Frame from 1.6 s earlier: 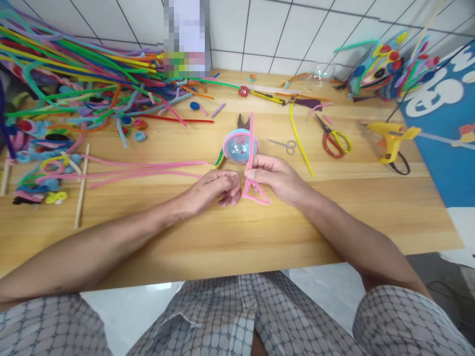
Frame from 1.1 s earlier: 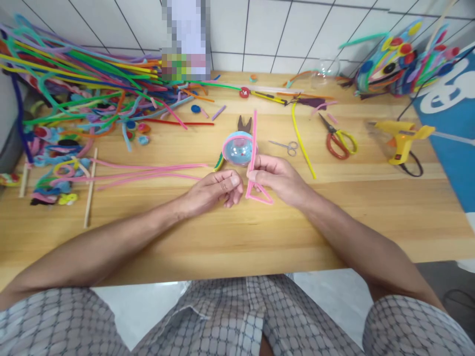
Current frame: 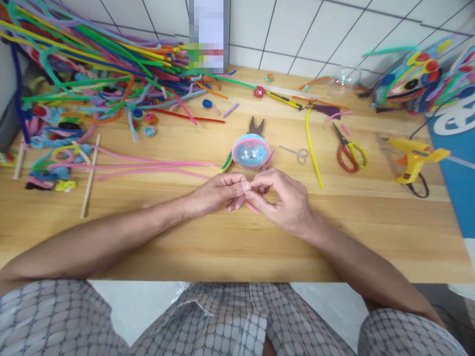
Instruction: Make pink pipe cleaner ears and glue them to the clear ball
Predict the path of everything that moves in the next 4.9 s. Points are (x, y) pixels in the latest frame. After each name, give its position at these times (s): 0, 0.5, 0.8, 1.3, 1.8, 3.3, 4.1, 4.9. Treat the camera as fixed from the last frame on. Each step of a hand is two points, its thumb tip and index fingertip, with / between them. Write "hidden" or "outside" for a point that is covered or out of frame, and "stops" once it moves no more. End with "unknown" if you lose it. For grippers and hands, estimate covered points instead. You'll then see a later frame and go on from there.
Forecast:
bent pink pipe cleaner: (252, 205) (252, 205) (252, 205) (252, 205) (252, 205) (251, 194) (254, 184) (257, 193)
left hand: (256, 185)/(241, 198) (256, 178)/(248, 196) (259, 182)/(243, 200) (257, 183)/(248, 201) (245, 174)/(239, 178) (255, 190)/(251, 198) (252, 189)/(259, 187) (254, 191)/(253, 195)
right hand: (248, 190)/(251, 192) (258, 183)/(260, 187) (253, 186)/(254, 193) (265, 184)/(266, 196) (264, 184)/(274, 189) (259, 196)/(261, 199) (256, 188)/(256, 190) (253, 183)/(264, 186)

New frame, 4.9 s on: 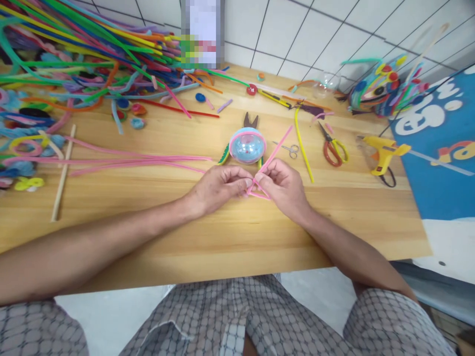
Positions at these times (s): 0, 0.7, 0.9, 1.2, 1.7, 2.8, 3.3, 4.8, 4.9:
bent pink pipe cleaner: (257, 185) (258, 189) (258, 190) (261, 192) (269, 187) (261, 178) (262, 180) (258, 180) (258, 179)
left hand: (253, 183)/(252, 188) (258, 190)/(249, 191) (259, 191)/(250, 192) (261, 193)/(255, 194) (266, 186)/(255, 189) (262, 176)/(254, 174) (259, 175)/(257, 177) (264, 188)/(253, 194) (263, 184)/(254, 191)
right hand: (253, 176)/(262, 179) (253, 178)/(259, 179) (269, 171)/(270, 162) (266, 177)/(260, 175) (262, 182)/(257, 180) (254, 183)/(252, 183) (250, 186)/(251, 187) (263, 174)/(259, 167) (267, 174)/(263, 162)

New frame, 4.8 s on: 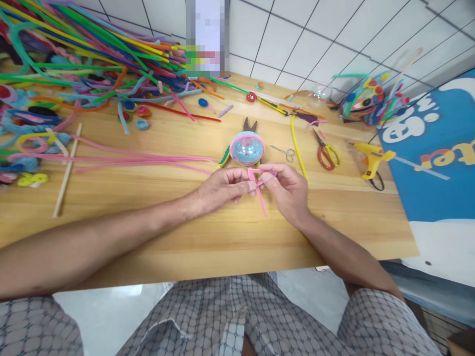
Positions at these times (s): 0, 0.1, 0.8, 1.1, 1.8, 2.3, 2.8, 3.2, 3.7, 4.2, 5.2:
bent pink pipe cleaner: (257, 180) (257, 179) (253, 177) (255, 182) (257, 186) (257, 191) (257, 194) (259, 196) (261, 196) (265, 191) (267, 192)
left hand: (263, 187)/(253, 193) (262, 183)/(253, 190) (253, 184)/(245, 189) (254, 188)/(246, 196) (259, 200)/(250, 201) (254, 199)/(245, 204) (257, 203)/(247, 206) (257, 198)/(247, 203) (258, 198)/(254, 204) (262, 193)/(255, 200) (265, 190)/(256, 200)
right hand: (261, 175)/(258, 168) (265, 174)/(261, 163) (255, 190)/(251, 191) (257, 189)/(259, 189) (248, 188)/(260, 186) (253, 181)/(261, 182) (253, 182)/(260, 183) (253, 183)/(256, 176) (257, 179)/(259, 174) (259, 179)/(261, 181) (257, 188)/(257, 182)

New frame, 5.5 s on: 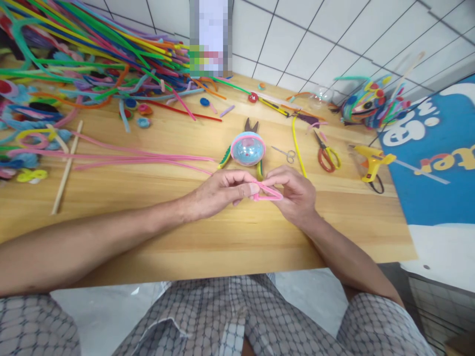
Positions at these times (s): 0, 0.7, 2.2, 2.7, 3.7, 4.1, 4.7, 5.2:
bent pink pipe cleaner: (266, 193) (267, 196) (262, 180) (259, 181) (257, 185) stops
left hand: (263, 189)/(256, 199) (264, 193)/(255, 202) (264, 185)/(255, 187) (263, 184)/(256, 188) (260, 176)/(249, 188) (254, 177)/(249, 190) (259, 194)/(242, 196) (261, 200)/(246, 199)
right hand: (259, 189)/(259, 187) (263, 189)/(257, 188) (255, 187)/(254, 178) (253, 190)/(256, 172) (258, 192)/(254, 178) (257, 187)/(256, 190) (255, 185)/(255, 184) (257, 185)/(260, 191)

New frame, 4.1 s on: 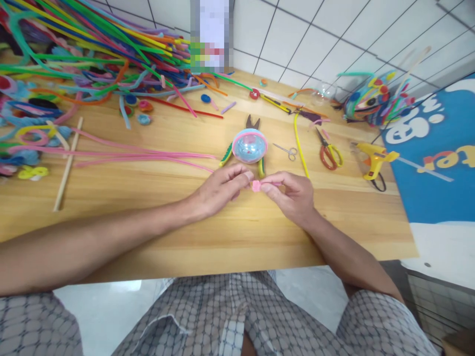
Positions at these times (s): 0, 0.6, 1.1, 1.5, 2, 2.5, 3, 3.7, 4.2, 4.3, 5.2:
bent pink pipe cleaner: (258, 185) (256, 182) (256, 185) (255, 187) (256, 185) (258, 188) (256, 189) (254, 189) (253, 194) (253, 194) (253, 182)
left hand: (255, 175)/(250, 187) (261, 192)/(243, 194) (263, 197)/(247, 197) (260, 197)/(245, 200) (261, 197)/(252, 203) (265, 186)/(255, 194) (259, 200)/(251, 203) (259, 198)/(251, 206) (259, 199)/(249, 206) (262, 200)/(250, 205) (261, 190)/(250, 192)

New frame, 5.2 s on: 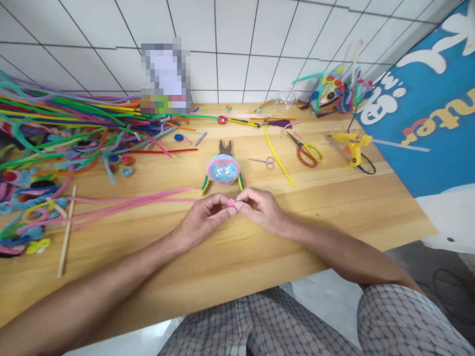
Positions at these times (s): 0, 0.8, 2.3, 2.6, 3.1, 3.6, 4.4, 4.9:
bent pink pipe cleaner: (232, 204) (231, 200) (231, 197) (234, 207) (229, 203) (224, 209) (227, 220) (228, 223)
left hand: (239, 211)/(232, 213) (241, 209)/(231, 210) (240, 206)/(233, 212) (239, 207)/(232, 216) (222, 203)/(223, 203) (225, 211)/(222, 212) (226, 221)/(227, 224) (229, 224)/(229, 226)
right hand: (232, 204)/(237, 210) (235, 204)/(229, 203) (235, 203)/(235, 203) (236, 206)/(231, 202) (234, 203)/(233, 205) (229, 211)/(228, 212) (227, 217)/(232, 223) (227, 221)/(235, 223)

